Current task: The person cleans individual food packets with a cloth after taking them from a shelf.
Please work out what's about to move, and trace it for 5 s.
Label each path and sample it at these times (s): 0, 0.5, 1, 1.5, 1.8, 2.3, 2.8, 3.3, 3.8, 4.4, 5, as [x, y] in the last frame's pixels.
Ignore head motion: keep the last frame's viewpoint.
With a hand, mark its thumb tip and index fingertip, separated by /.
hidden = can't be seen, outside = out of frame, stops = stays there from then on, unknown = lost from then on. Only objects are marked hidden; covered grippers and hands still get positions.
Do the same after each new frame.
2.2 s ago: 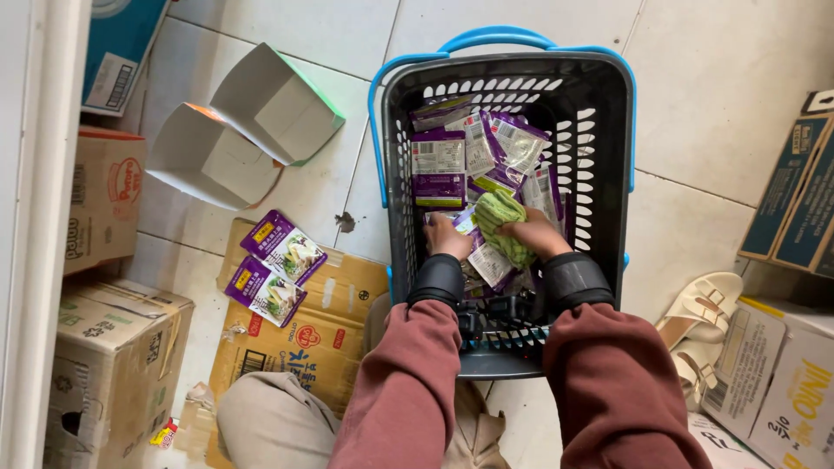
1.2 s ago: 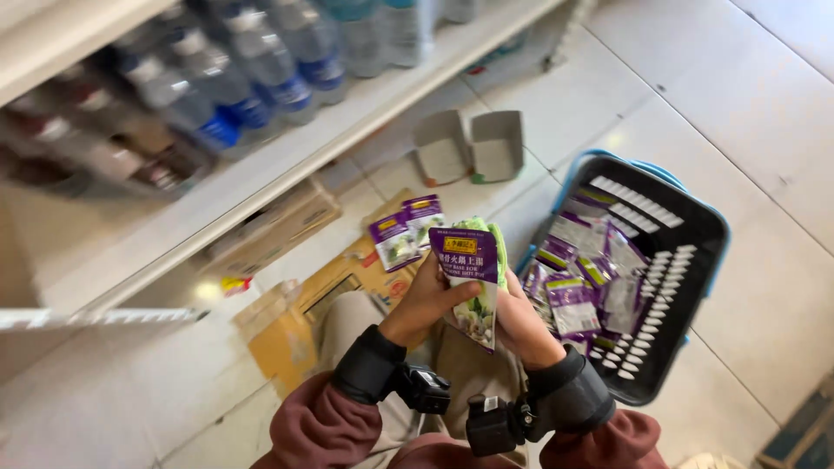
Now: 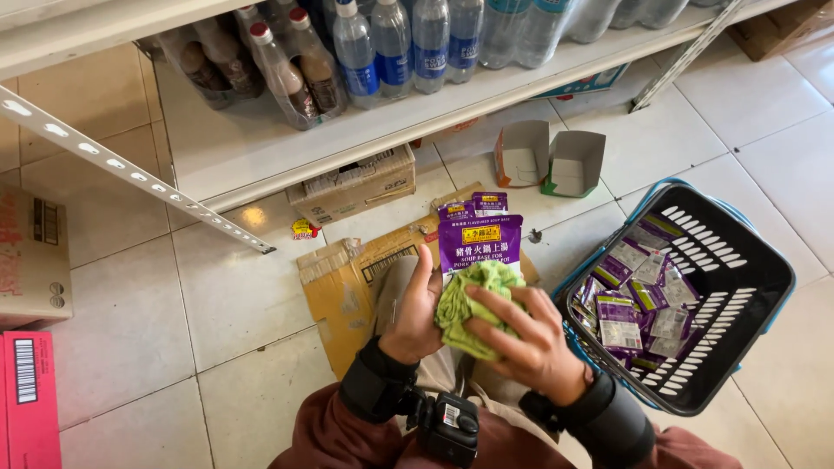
green cloth: [474, 306] [470, 309] [463, 304] [466, 279] [483, 286] [472, 324] [481, 287] [517, 290] [455, 298] [475, 265] [481, 257]
purple pork bone soup base packet: [480, 267] [480, 270] [479, 267] [479, 280] [469, 289] [471, 285] [466, 277] [459, 281] [456, 271] [459, 281] [457, 287]
left hand: [420, 247]/[488, 253] [414, 248]/[487, 257] [394, 250]/[472, 251] [406, 259]/[471, 260] [402, 261]/[471, 262] [432, 274]/[481, 271] [452, 279]/[478, 270] [448, 263]/[452, 256] [424, 255]/[470, 262] [430, 260]/[464, 252] [436, 270]/[469, 269]
right hand: [477, 334]/[476, 310] [464, 333]/[451, 302] [456, 324]/[454, 289] [457, 300]/[459, 266] [464, 321]/[461, 288] [468, 347]/[461, 315] [469, 309]/[472, 274] [515, 307]/[516, 272] [450, 330]/[447, 294] [465, 291]/[463, 258] [462, 288]/[469, 255]

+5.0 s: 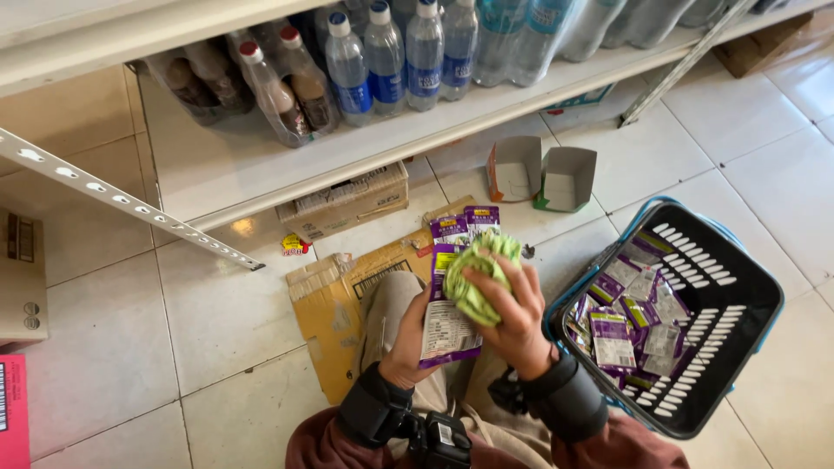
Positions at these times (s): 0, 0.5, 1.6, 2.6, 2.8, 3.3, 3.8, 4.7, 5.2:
green cloth: [480, 274] [480, 261] [467, 290] [501, 261] [531, 242] [542, 236] [531, 234] [502, 244] [507, 257]
purple pork bone soup base packet: [453, 302] [456, 302] [444, 259] [477, 218] [453, 202] [443, 205] [441, 210] [439, 224] [437, 227]
purple soup base packet: [483, 221] [483, 221] [483, 221] [483, 221] [483, 221] [483, 221] [483, 221] [508, 199] [513, 181]
left hand: [432, 284]/[465, 283] [436, 290]/[466, 288] [432, 269]/[431, 255] [451, 244]/[447, 244] [428, 222]/[427, 221] [413, 220]/[412, 218] [414, 224]/[412, 221] [419, 234]/[421, 233] [430, 236]/[414, 237]
right hand: [460, 305]/[468, 272] [459, 289]/[464, 257] [449, 321]/[457, 270] [494, 257]/[504, 253] [521, 237]/[528, 234] [539, 228]/[545, 228] [527, 225]/[532, 223] [505, 231]/[501, 232] [512, 247]/[503, 246]

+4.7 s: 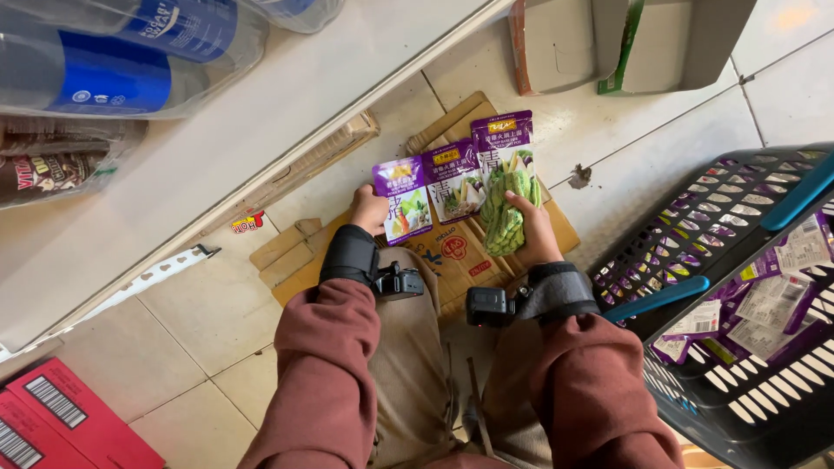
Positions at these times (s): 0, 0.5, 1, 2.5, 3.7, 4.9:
green cloth: [508, 211] [520, 217] [507, 216] [536, 172] [728, 260] [694, 313]
purple pork bone soup base packet: [403, 198] [402, 200] [395, 158] stops
purple soup base packet: [455, 181] [455, 181] [453, 181] [491, 173] [476, 135] [476, 135]
left hand: [386, 197]/[391, 189] [403, 194]/[385, 190] [445, 201]/[423, 184] [481, 181]/[459, 165] [629, 235]/[629, 222] [700, 304]/[681, 265]
right hand: [510, 193]/[506, 186] [527, 203]/[515, 196] [504, 208]/[518, 196] [529, 179]/[553, 161] [685, 274]/[747, 230] [688, 316]/[713, 311]

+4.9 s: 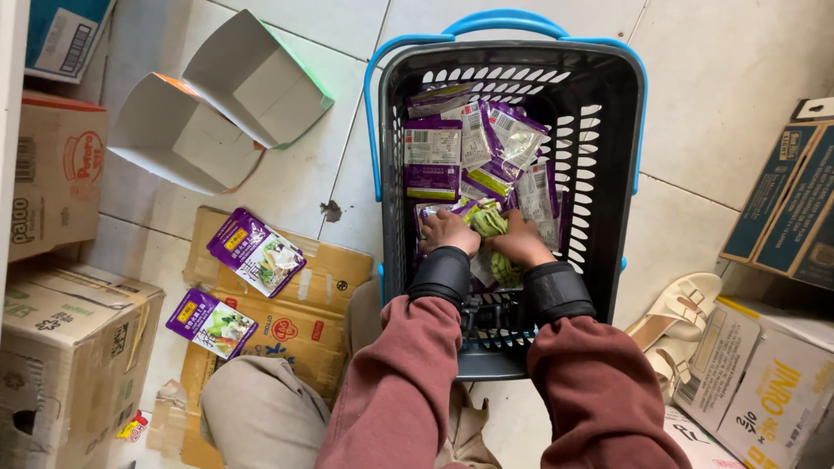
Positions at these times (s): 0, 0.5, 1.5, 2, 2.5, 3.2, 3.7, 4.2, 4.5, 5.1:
green cloth: [491, 232] [520, 227] outside hidden outside outside outside outside outside outside
purple chicken soup base packet: hidden [489, 219] outside outside outside outside outside outside outside outside
left hand: [474, 232]/[441, 215] [477, 234]/[468, 217] outside outside outside outside outside outside outside outside
right hand: [486, 242]/[505, 215] [498, 230]/[515, 198] outside unknown

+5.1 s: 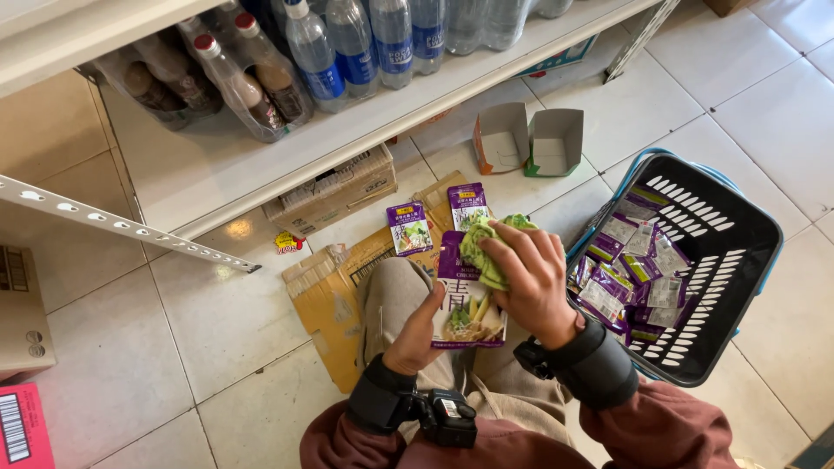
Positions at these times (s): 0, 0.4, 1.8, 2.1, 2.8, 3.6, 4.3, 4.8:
green cloth: [493, 248] [471, 306] [510, 296] [485, 287] [479, 279] [486, 262] [481, 271] [485, 305]
purple chicken soup base packet: [469, 289] [448, 268] [458, 274] [457, 272] [467, 282] [462, 295] [464, 310] [447, 276]
left hand: [434, 279]/[475, 282] [413, 266]/[460, 265] [426, 265]/[457, 260] [445, 267]/[448, 242] [419, 265]/[460, 253] [437, 277]/[457, 258] [455, 293]/[470, 276] [412, 265]/[442, 253]
right hand: [468, 276]/[478, 245] [463, 335]/[449, 306] [502, 303]/[500, 275] [485, 305]/[484, 278] [464, 300]/[450, 277] [490, 285]/[473, 250] [476, 286]/[463, 258] [478, 317]/[473, 292]

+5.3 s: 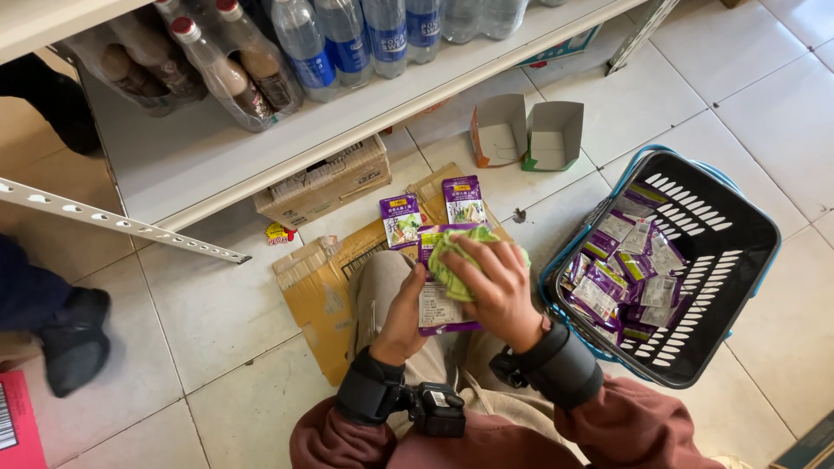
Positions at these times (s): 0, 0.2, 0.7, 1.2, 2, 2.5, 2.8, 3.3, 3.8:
green cloth: [464, 261] [456, 306] [461, 263] [473, 244] [465, 250] [480, 210] [476, 214] [469, 212] [468, 216]
purple chicken soup base packet: [446, 280] [436, 265] [440, 250] [439, 248] [427, 243] [452, 213] [448, 211] stops
left hand: [418, 266]/[446, 258] [399, 255]/[436, 250] [424, 259]/[447, 247] [433, 256]/[424, 234] [411, 239]/[407, 242] [434, 215]/[429, 214] [438, 218]/[428, 215] [437, 219]/[424, 208] [437, 224]/[422, 212]
right hand: [447, 286]/[447, 252] [453, 322]/[432, 295] [446, 262]/[450, 235] [450, 254]/[448, 229] [450, 249]/[451, 236] [471, 209]/[479, 196] [468, 214]/[481, 202] [460, 213]/[466, 204] [460, 220]/[469, 207]

